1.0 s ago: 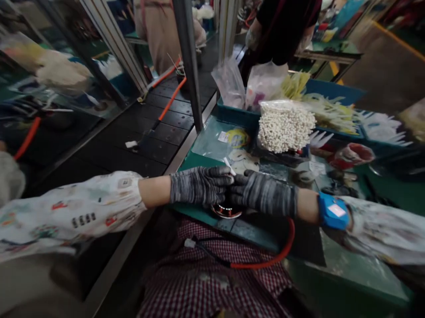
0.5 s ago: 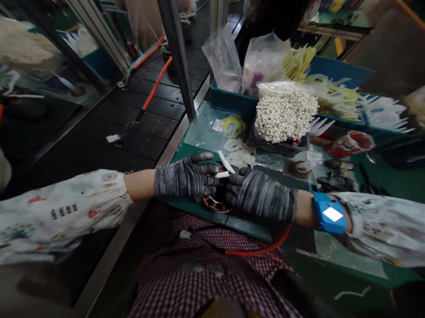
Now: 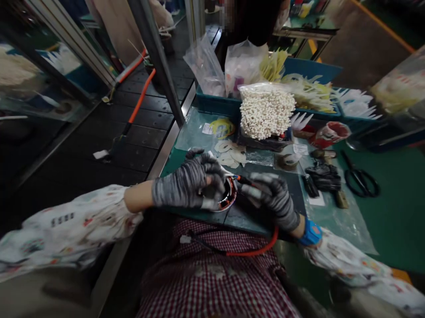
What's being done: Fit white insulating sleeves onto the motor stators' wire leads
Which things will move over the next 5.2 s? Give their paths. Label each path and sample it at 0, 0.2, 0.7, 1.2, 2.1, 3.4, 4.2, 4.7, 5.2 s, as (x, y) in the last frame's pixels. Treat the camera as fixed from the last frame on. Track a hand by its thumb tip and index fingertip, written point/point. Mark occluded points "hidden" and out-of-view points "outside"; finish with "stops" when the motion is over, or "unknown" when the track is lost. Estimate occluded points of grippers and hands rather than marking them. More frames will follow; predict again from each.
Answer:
curved green circuit board: hidden hidden (237, 202) (239, 205) (273, 206) (251, 193) (233, 196) (229, 196) (255, 191)
right hand: (247, 194)/(240, 188) (261, 196)/(255, 184) (244, 213)/(245, 207) (243, 214)/(242, 206) unknown

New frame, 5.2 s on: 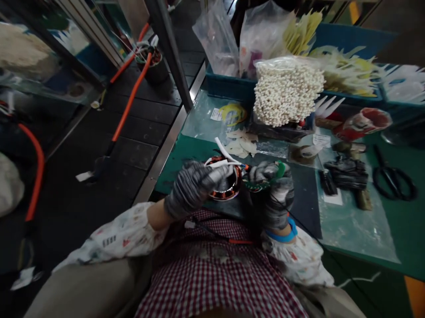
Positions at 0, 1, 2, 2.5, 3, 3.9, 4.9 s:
motor stator with orange cable and white sleeves: (222, 179) (212, 174) (231, 191) (241, 195) (239, 195) (236, 193) (235, 191)
curved green circuit board: (263, 183) (208, 183) hidden hidden hidden hidden (232, 210)
right hand: (282, 181)/(262, 178) (206, 188)/(205, 180) (224, 220)/(213, 213) (242, 211)/(243, 186) (242, 217)/(236, 199) (243, 219)/(239, 202) (252, 209)/(253, 184)

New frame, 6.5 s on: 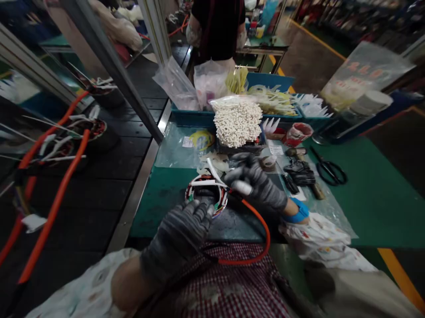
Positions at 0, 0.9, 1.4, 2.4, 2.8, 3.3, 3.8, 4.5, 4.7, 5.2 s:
motor stator with orange cable and white sleeves: (207, 196) (213, 192) (214, 192) (214, 191) (213, 190) (209, 192) (210, 192) (211, 192) stops
curved green circuit board: (217, 206) (220, 204) (222, 204) (220, 202) (222, 202) (218, 205) (220, 202) (222, 198) (223, 195) (225, 195)
thin white cable tie: hidden (250, 209) (238, 205) (218, 199) (222, 199) (220, 192) (236, 192) (234, 177) (233, 173) (237, 173)
left hand: (204, 218)/(209, 209) (216, 213)/(210, 211) (216, 217)/(211, 210) (219, 216)/(212, 212) (216, 217)/(214, 212) (217, 216)/(213, 212) (195, 212)/(204, 210) (214, 212)/(204, 211) (216, 214)/(205, 211) (212, 217)/(204, 211)
right hand: (233, 179)/(225, 177) (264, 181)/(268, 181) unknown

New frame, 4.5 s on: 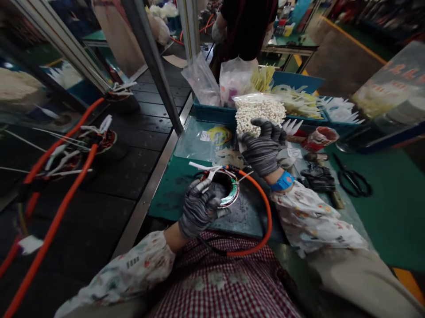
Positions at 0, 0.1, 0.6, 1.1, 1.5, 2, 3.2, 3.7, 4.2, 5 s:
motor stator with orange cable and white sleeves: (220, 187) (221, 185) (223, 187) (224, 186) (224, 187) (225, 186) (219, 190) (212, 187) (216, 195) (222, 208)
curved green circuit board: (231, 194) (232, 192) (235, 192) (235, 192) (236, 179) (237, 179) hidden (225, 195) hidden hidden
thin white cable tie: (246, 176) (246, 171) (249, 172) (249, 173) (249, 172) (251, 172) (255, 170) (239, 171) (247, 192) (265, 236)
thin white cable tie: hidden hidden (241, 206) (233, 218) (226, 187) (234, 208) (222, 198) (217, 208) (222, 228) (233, 273)
small white glue bottle: (284, 162) (284, 162) (284, 162) (284, 162) (284, 162) (284, 162) (284, 162) (283, 171) (281, 181) (248, 235)
left hand: (227, 203)/(218, 200) (229, 206)/(219, 201) (225, 207)/(218, 201) stops
right hand: (240, 137)/(243, 132) (242, 142)/(246, 140) (268, 192)/(271, 193) (247, 236)/(231, 225) (224, 197)/(223, 186) (224, 197)/(218, 197) (228, 176)/(221, 176) unknown

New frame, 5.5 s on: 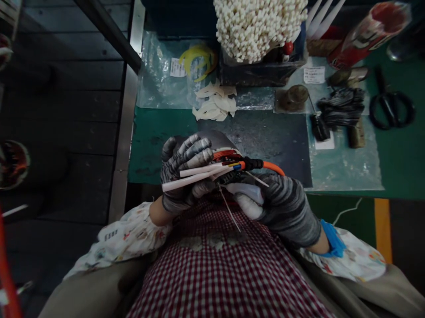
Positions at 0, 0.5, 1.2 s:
motor stator with orange cable and white sleeves: (218, 161) (231, 154) (234, 143)
curved green circuit board: (229, 178) (242, 169) (240, 162)
thin white cable tie: (258, 179) (255, 165) hidden
thin white cable tie: (230, 210) (240, 205) (247, 193)
small white glue bottle: (244, 191) (266, 179) (274, 158)
left hand: (211, 182)/(215, 153) (251, 157)/(254, 131) (270, 128)/(262, 122)
right hand: (237, 194)/(227, 188) (256, 178)/(254, 175) (266, 158)/(269, 152)

